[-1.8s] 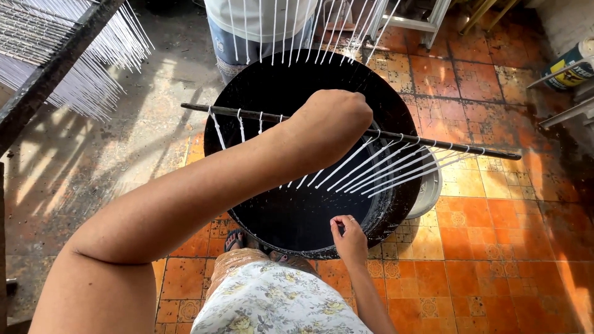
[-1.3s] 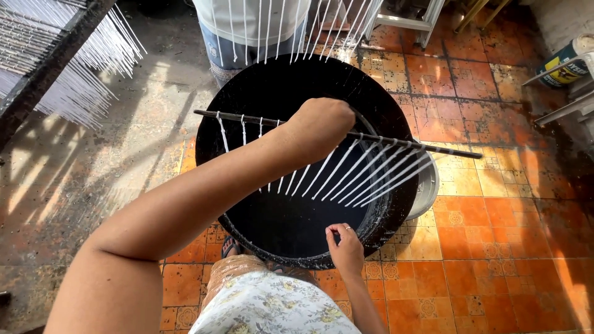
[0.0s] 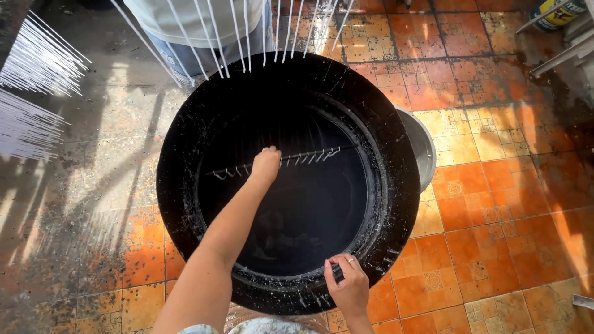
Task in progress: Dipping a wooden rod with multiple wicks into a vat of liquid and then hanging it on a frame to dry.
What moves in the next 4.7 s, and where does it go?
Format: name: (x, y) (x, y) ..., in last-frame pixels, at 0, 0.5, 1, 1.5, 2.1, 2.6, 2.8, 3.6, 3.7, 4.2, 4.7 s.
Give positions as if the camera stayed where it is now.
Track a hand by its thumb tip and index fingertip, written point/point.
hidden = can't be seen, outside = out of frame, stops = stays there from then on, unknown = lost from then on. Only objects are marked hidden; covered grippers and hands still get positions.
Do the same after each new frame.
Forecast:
dark wooden rod with white wicks: (278, 160) (284, 118) (300, 170) (311, 227) (311, 235) (309, 235) (307, 236) (294, 274) (295, 260) (291, 204) (275, 179)
left hand: (268, 164)/(275, 160) (268, 120)/(278, 126) (275, 153)/(288, 183) (286, 216)/(303, 236) (295, 221)/(305, 229) (292, 220)/(302, 226) (293, 223)/(299, 228) (287, 258)/(297, 258) (287, 259)/(295, 256) (277, 209)/(285, 204) (265, 184)/(272, 178)
right hand: (328, 261)/(329, 263) (325, 266)/(326, 267) (330, 274)/(328, 270) (385, 269)/(391, 250) (378, 247)/(379, 239) (375, 246)/(374, 238) (372, 247)/(372, 240) (393, 258)/(393, 251) (404, 263)/(405, 256) (350, 271)/(345, 263) (325, 255)/(320, 248)

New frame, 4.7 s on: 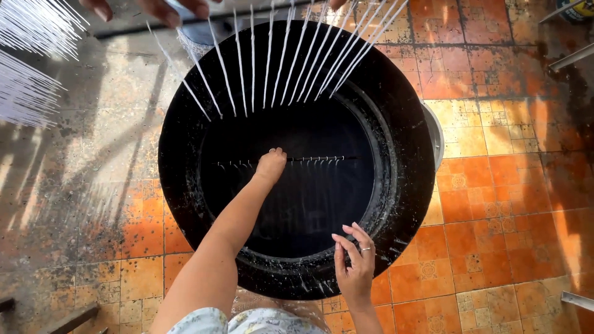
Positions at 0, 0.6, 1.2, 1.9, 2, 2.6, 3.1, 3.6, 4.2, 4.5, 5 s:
dark wooden rod with white wicks: (283, 161) (282, 162) (306, 146) (357, 164) (360, 183) (362, 231) (364, 228) (366, 251) (357, 263) (344, 244) (310, 170)
left hand: (272, 166)/(280, 160) (273, 168)/(279, 162) (299, 145)/(303, 147) (336, 153)/(341, 153) (339, 176)/(340, 176) (335, 221)/(331, 214) (299, 209)/(293, 191) (360, 239)/(363, 225) (369, 248)/(361, 246) (344, 232)/(349, 246) (311, 171)/(321, 173)
right hand: (338, 243)/(332, 236) (335, 244)/(330, 237) (379, 214)/(378, 205) (401, 188)/(402, 175) (407, 206)/(404, 193) (417, 254)/(408, 238) (423, 257)/(414, 241) (421, 279)/(413, 264) (406, 283)/(399, 273) (392, 291)/(401, 265) (400, 258)/(408, 245)

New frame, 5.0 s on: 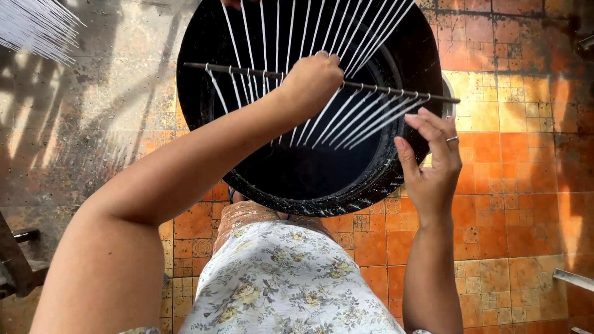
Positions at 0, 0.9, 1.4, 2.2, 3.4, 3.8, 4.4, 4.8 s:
dark wooden rod with white wicks: (320, 83) (292, 144) (301, 99) (335, 22) hidden hidden outside outside
left hand: (321, 83)/(331, 86) (294, 143)/(295, 143) (302, 98)/(303, 99) (361, 12)/(358, 23) unknown
right hand: (399, 138)/(407, 122) (375, 177)/(378, 167) (365, 169)/(367, 159) (319, 188)/(321, 169) (36, 247)/(36, 237) (15, 218)/(27, 209) outside outside

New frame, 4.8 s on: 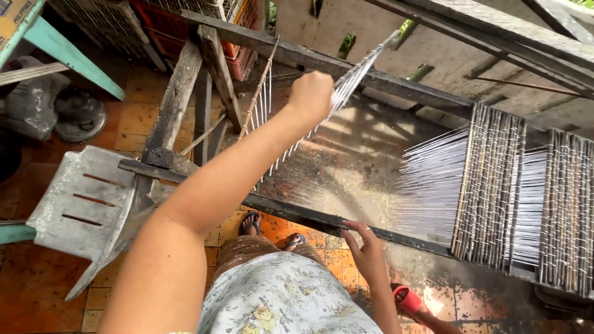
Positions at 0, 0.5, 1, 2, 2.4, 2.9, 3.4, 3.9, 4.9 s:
dark wooden rod with white wicks: (323, 109) (282, 109) (273, 120) stops
light brown wooden rod with white wicks: (464, 178) (464, 178) (464, 178) (464, 178) (464, 178) (464, 178) (464, 172) (490, 153) outside
left hand: (315, 95)/(321, 99) (285, 112)/(280, 112) (273, 121)/(269, 123) (310, 120)/(308, 122) (408, 192)/(402, 192) (456, 207)/(445, 200) (459, 202)/(451, 199) (475, 176)/(468, 169) outside
right hand: (344, 233)/(342, 223) (327, 220)/(326, 214) (315, 217)/(314, 210) (338, 229)/(345, 239) (435, 233)/(432, 242) (460, 233)/(478, 220) (472, 232)/(482, 219) (480, 245)/(491, 235) outside

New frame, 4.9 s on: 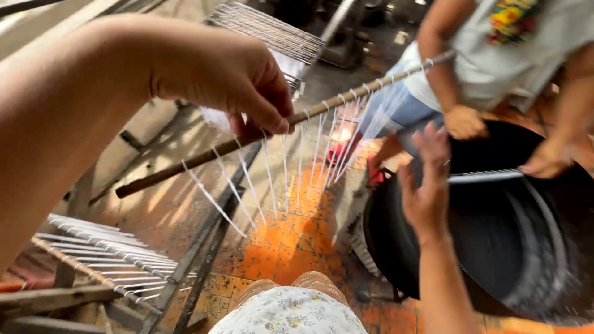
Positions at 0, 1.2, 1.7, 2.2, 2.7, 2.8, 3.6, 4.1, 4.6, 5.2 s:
light brown wooden rod with white wicks: (297, 119) outside outside outside outside outside outside outside (495, 233) (452, 245)
left hand: (280, 133)/(279, 139) outside outside outside outside outside outside outside (480, 235)/(475, 234) (436, 245)/(441, 246)
right hand: (404, 166)/(417, 137) outside outside outside outside outside outside outside (580, 291)/(567, 279) (563, 278)/(561, 268)

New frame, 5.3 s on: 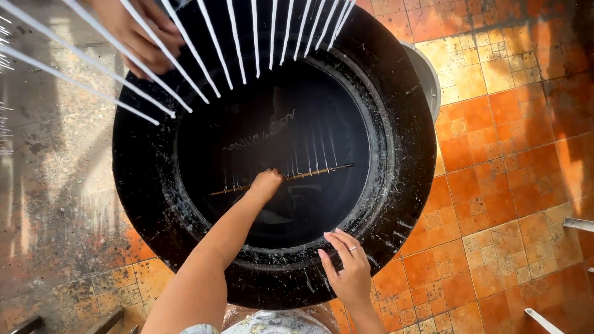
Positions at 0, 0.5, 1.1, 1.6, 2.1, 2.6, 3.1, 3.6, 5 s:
light brown wooden rod with white wicks: (282, 179) (290, 187) (298, 211) outside outside outside (321, 304) (278, 139) (278, 169)
left hand: (269, 184)/(277, 180) (276, 191)/(285, 189) (294, 210)/(287, 204) outside/(300, 329) outside/(301, 327) outside (311, 310)/(310, 302) (270, 144)/(269, 138) (266, 171)/(271, 171)
right hand: (321, 251)/(324, 237) (324, 257)/(325, 245) (532, 222)/(531, 200) outside (537, 305)/(539, 283) (440, 333)/(444, 310) (432, 310)/(438, 290) (338, 272)/(339, 249) (317, 261)/(317, 255)

